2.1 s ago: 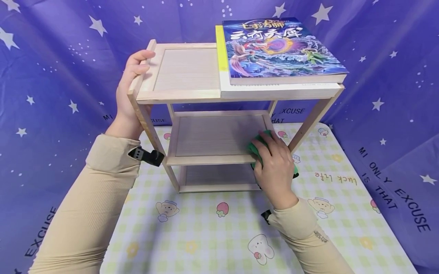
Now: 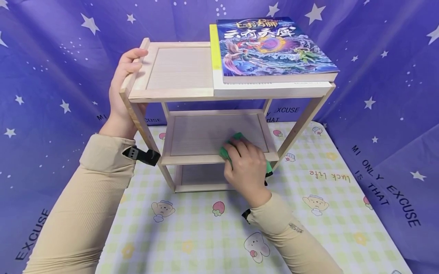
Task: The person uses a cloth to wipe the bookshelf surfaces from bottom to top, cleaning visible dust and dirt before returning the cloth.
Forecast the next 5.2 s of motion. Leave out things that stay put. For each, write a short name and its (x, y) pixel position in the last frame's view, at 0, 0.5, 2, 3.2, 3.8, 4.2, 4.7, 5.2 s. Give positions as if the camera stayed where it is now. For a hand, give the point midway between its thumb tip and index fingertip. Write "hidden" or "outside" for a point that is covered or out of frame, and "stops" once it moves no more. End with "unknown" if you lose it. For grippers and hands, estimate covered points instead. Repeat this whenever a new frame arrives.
green cloth with black trim: (235, 148) (223, 148) (201, 148) (197, 143) (197, 144) (197, 142) (205, 146) (218, 146)
right hand: (235, 150) (223, 150) (198, 144) (186, 142) (187, 136) (190, 135) (201, 130) (215, 124)

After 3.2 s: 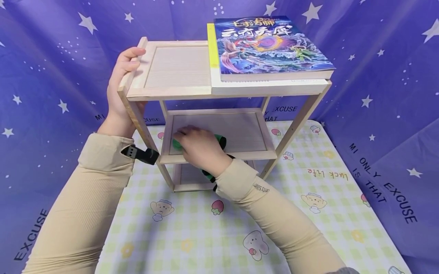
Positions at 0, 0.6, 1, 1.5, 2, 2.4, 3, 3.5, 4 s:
green cloth with black trim: (195, 142) (195, 143) (196, 141) (203, 145) (216, 145) (228, 141) (241, 139) (246, 140) (250, 144)
right hand: (184, 141) (185, 134) (189, 133) (200, 129) (213, 123) (227, 119) (243, 115) (249, 120) (254, 127)

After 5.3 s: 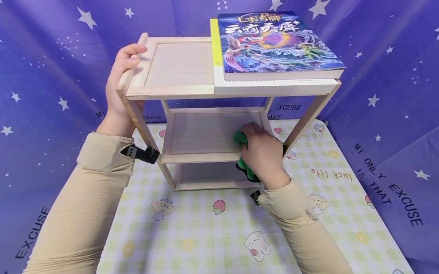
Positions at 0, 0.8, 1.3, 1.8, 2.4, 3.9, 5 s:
green cloth with black trim: (248, 149) (246, 148) (229, 148) (218, 148) (208, 147) (198, 147) (193, 148)
right hand: (253, 138) (249, 142) (230, 148) (217, 148) (206, 149) (193, 152) (185, 155)

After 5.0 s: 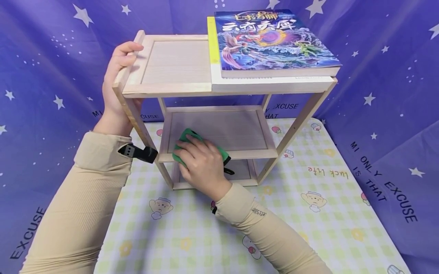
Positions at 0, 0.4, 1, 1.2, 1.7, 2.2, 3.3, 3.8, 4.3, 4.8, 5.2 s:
green cloth with black trim: (191, 146) (187, 148) (182, 153) (182, 153) (190, 147) (179, 131) (162, 63) (167, 64) (170, 94) (169, 94) (168, 91)
right hand: (183, 153) (178, 157) (179, 162) (182, 161) (195, 146) (187, 136) (139, 76) (149, 81) (147, 75) (146, 71) (152, 61)

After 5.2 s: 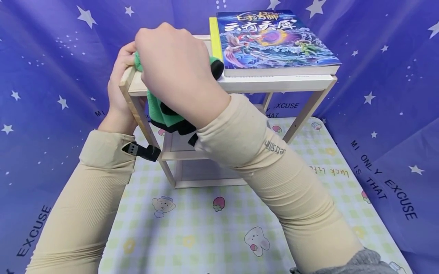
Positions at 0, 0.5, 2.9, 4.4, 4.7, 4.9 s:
green cloth with black trim: (171, 90) (172, 90) (177, 58) (174, 62) (172, 62) (170, 60)
right hand: (156, 61) (156, 53) (155, 41) (162, 45) (160, 51) (160, 55)

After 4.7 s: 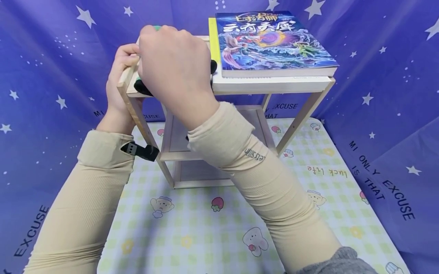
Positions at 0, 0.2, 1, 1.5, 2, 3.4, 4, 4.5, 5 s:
green cloth with black trim: (171, 62) (169, 60) (162, 52) (155, 54) (144, 67) (232, 147) (282, 155) (326, 151) (322, 133)
right hand: (159, 51) (159, 55) (154, 61) (151, 64) (147, 72) (256, 133) (308, 152) (351, 155) (347, 132)

